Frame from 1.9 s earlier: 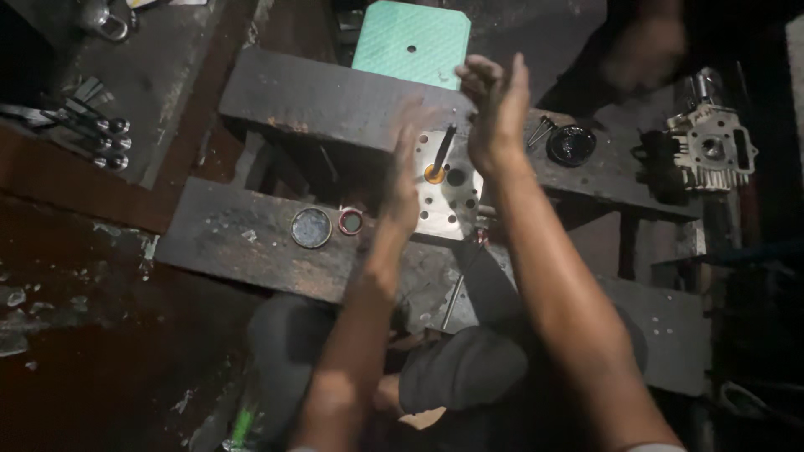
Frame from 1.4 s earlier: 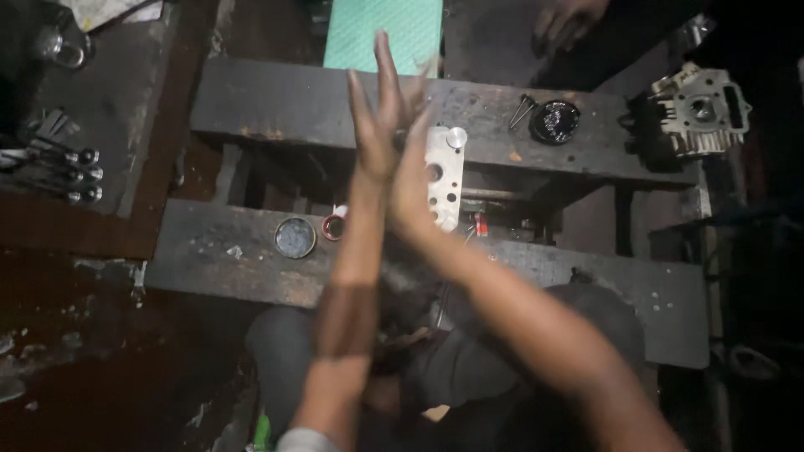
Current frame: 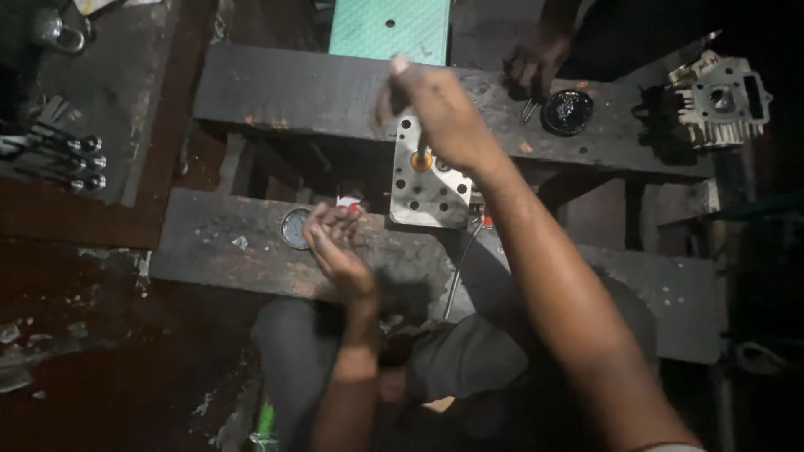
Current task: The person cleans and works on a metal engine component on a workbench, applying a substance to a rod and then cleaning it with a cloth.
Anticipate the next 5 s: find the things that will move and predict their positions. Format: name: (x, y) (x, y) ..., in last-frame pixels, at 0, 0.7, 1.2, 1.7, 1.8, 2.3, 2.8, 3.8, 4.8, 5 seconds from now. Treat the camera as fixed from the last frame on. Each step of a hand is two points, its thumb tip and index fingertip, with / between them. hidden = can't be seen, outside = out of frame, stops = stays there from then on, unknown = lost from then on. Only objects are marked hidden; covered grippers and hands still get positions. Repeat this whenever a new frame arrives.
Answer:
left hand: (323, 232)/(331, 206) (376, 63)/(404, 19) (383, 113)/(399, 63) (306, 222)/(308, 198) (309, 218)/(312, 197) (361, 70)/(387, 17) (380, 94)/(397, 41) (410, 189)/(406, 134) (381, 93)/(403, 36) (391, 134)/(393, 66)
right hand: (421, 66)/(399, 98) (431, 116)/(434, 86) (455, 94)/(456, 78) (405, 71)/(412, 121) (417, 72)/(426, 120) (425, 112)/(421, 85) (436, 112)/(437, 88) (496, 47)/(508, 25) (444, 95)/(447, 76) (463, 64)/(470, 42)

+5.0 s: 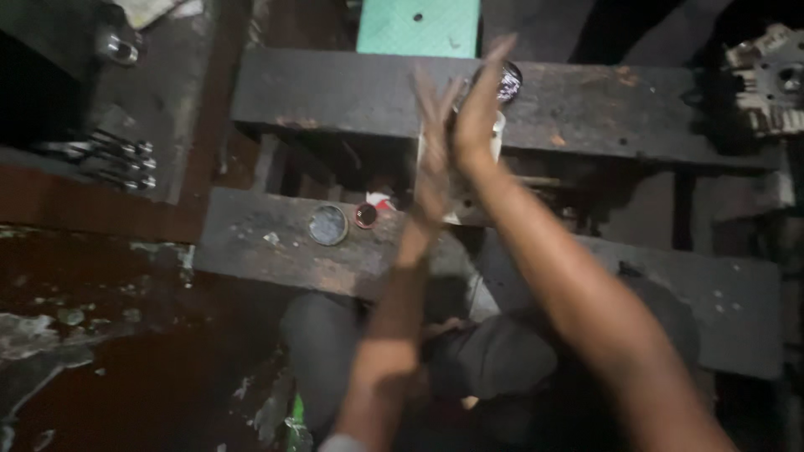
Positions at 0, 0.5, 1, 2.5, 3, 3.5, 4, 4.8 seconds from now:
black lapping stick with orange suction cup: hidden (453, 136) (431, 148) (436, 144) (440, 148) (432, 145) (438, 146) hidden
left hand: (417, 141)/(420, 73) (423, 245)/(386, 191) (355, 259)/(328, 225) (429, 191)/(430, 152) (430, 188)/(431, 152) (428, 186)/(429, 152) (414, 212)/(415, 173) (463, 160)/(421, 112)
right hand: (491, 68)/(499, 45) (501, 39)/(485, 23) (439, 141)/(424, 102) (432, 121)/(436, 104) (444, 122)/(437, 113) (415, 130)/(438, 122) (430, 128)/(437, 120) (469, 96)/(457, 108)

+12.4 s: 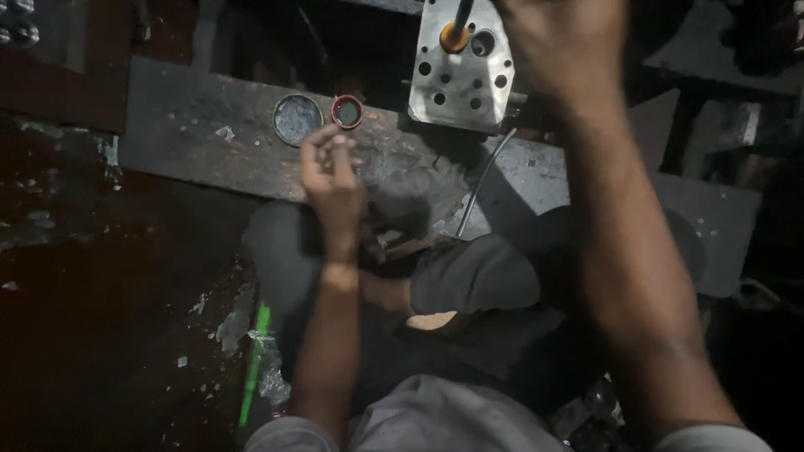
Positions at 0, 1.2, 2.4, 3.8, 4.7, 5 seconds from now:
black lapping stick with orange suction cup: hidden (470, 9) (479, 1) outside outside outside
dirty grey cloth: (415, 185) (430, 186) (654, 227) stops
left hand: (338, 139)/(336, 127) (431, 227)/(434, 192) (325, 250)/(312, 241) (252, 218)/(228, 223) (249, 217)/(230, 230) (243, 218)/(232, 221)

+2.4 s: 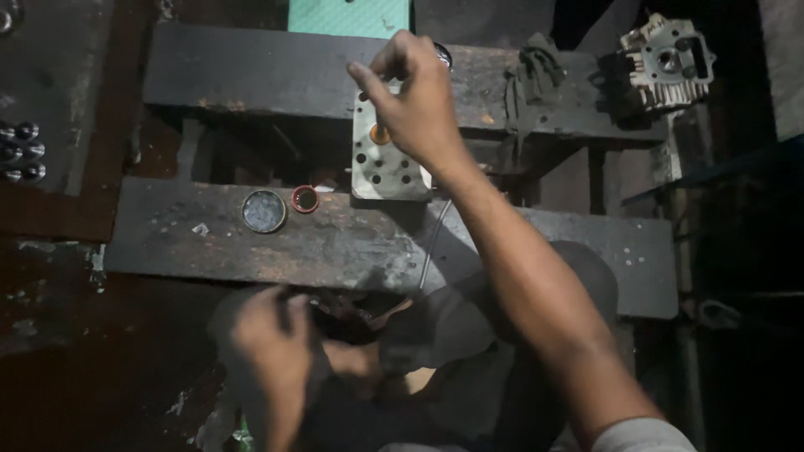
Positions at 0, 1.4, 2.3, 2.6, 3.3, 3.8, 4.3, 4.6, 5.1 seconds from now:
black lapping stick with orange suction cup: (383, 110) (370, 105) (365, 95) (378, 81) (378, 228) (376, 216) stops
steel engine valve: hidden hidden hidden (371, 121) (298, 277) (206, 377) (220, 383) (244, 339) (152, 344)
left hand: (297, 310)/(286, 303) (236, 290)/(215, 298) (233, 291)/(217, 304) (226, 291)/(216, 294) (263, 287)/(269, 276) (188, 381)/(185, 372) (204, 378)/(202, 367) (213, 331)/(220, 311) (100, 346)/(109, 326)
right hand: (354, 79)/(371, 77) (356, 75)/(361, 68) (379, 90)/(376, 72) (383, 75)/(390, 63) (367, 229)/(371, 237) (355, 282)/(362, 271) (366, 334)/(386, 327) (412, 307)/(428, 294) (394, 315)/(409, 310)

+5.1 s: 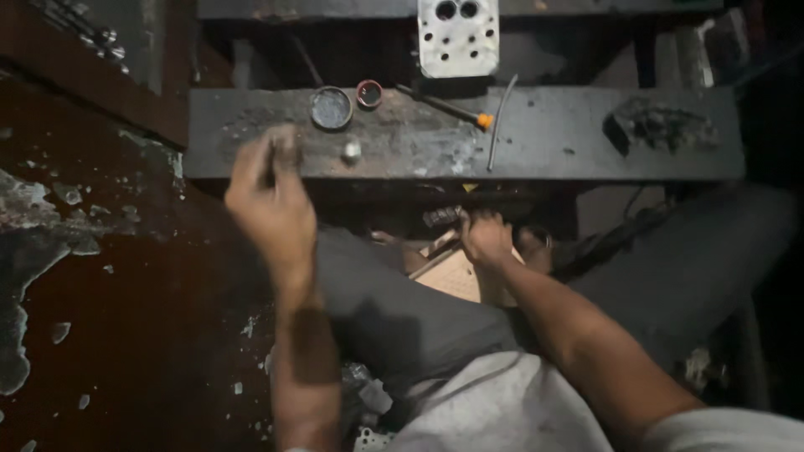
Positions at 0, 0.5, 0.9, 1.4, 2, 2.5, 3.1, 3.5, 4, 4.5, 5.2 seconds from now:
steel engine valve: (327, 148) (341, 228) (409, 138) (437, 102) (466, 42) (521, 59) (538, 60) (542, 38) (546, 97) (515, 105) (484, 90)
dirty grey cloth: (661, 127) (661, 127) (661, 127) (661, 127) (630, 126) (524, 125) (537, 127) (539, 93) (547, 114) (521, 93) (517, 109)
left hand: (291, 138)/(288, 129) (311, 230)/(314, 224) (381, 127)/(385, 126) (417, 95)/(417, 96) (437, 28)/(440, 27) (496, 23)/(506, 22) (531, 39)/(508, 33) (525, 20)/(529, 14) (558, 63)/(518, 39) (501, 115)/(501, 107) (506, 114)/(513, 121)
right hand: (465, 219)/(475, 219) (468, 214)/(480, 216) (468, 222)/(480, 215) (468, 234)/(469, 231) (635, 137)/(631, 121) (536, 130)/(518, 94) (546, 129)/(525, 108) (558, 108)/(557, 85) (574, 120)/(583, 101) (577, 130)/(591, 140) (538, 140)/(530, 125)

